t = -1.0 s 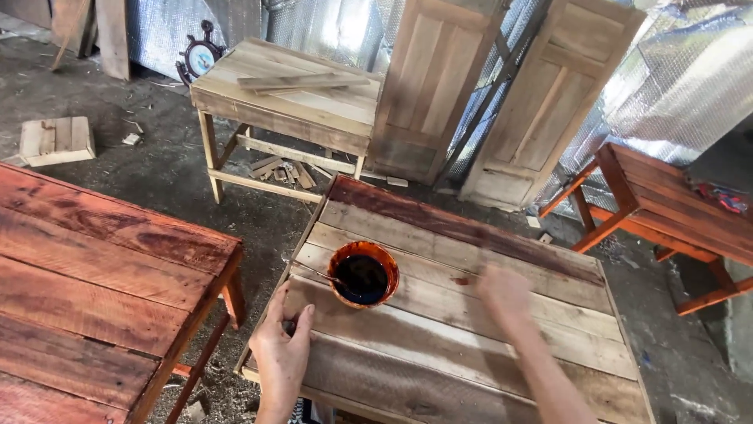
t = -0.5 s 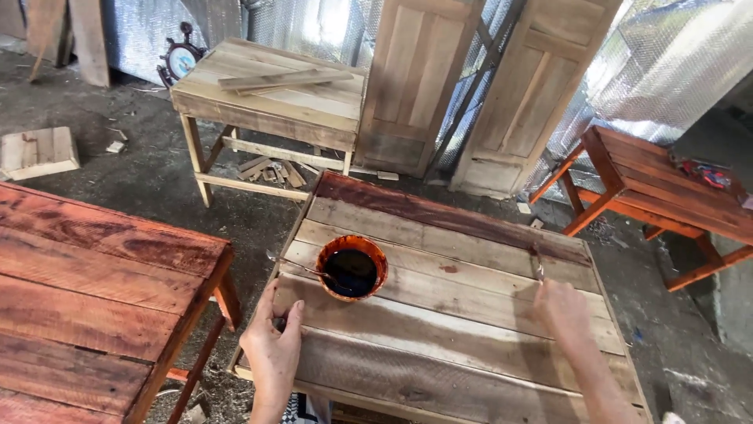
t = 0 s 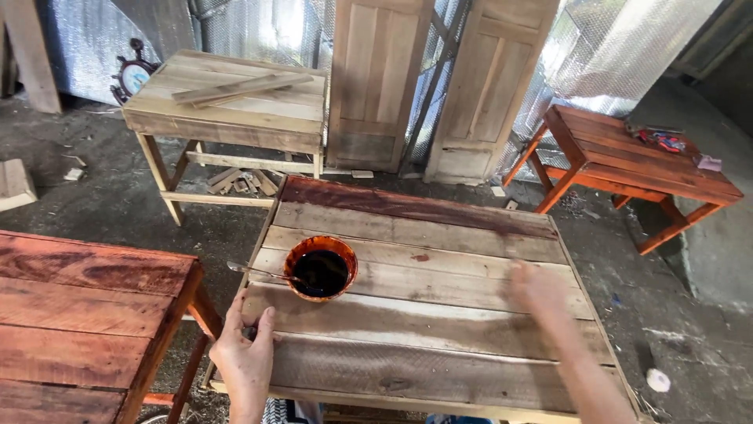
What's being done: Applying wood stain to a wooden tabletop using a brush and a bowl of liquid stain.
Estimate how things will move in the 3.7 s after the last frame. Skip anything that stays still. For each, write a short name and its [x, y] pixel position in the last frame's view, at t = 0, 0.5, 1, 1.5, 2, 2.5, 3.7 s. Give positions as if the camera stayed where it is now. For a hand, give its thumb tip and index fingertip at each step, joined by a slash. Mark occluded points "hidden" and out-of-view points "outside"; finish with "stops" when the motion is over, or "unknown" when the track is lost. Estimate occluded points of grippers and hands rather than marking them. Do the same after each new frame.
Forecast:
small paintbrush: [513, 254] [447, 243] [426, 227] [377, 210] [398, 221] [409, 222] [441, 227]
right hand: [500, 284]/[511, 279] [451, 247]/[460, 275] [429, 234]/[439, 253] [387, 224]/[391, 237] [410, 228]/[402, 224] [429, 235]/[419, 224] [451, 246]/[452, 254]

